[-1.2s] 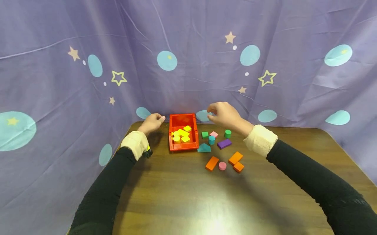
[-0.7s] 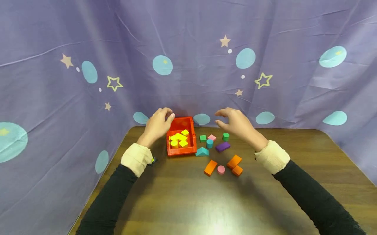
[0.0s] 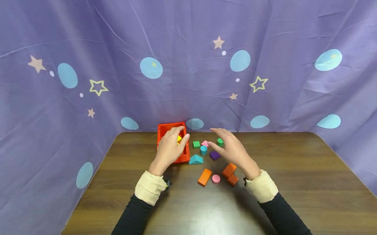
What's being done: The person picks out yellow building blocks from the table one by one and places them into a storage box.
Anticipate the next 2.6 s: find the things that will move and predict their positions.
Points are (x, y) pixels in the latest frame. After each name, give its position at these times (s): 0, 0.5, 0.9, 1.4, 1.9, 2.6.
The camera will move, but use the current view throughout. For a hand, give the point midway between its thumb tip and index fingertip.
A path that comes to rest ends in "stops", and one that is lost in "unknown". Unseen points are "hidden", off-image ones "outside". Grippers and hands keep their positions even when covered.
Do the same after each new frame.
left hand: (183, 132) (188, 137) (194, 141) (195, 144) stops
right hand: (205, 137) (202, 141) stops

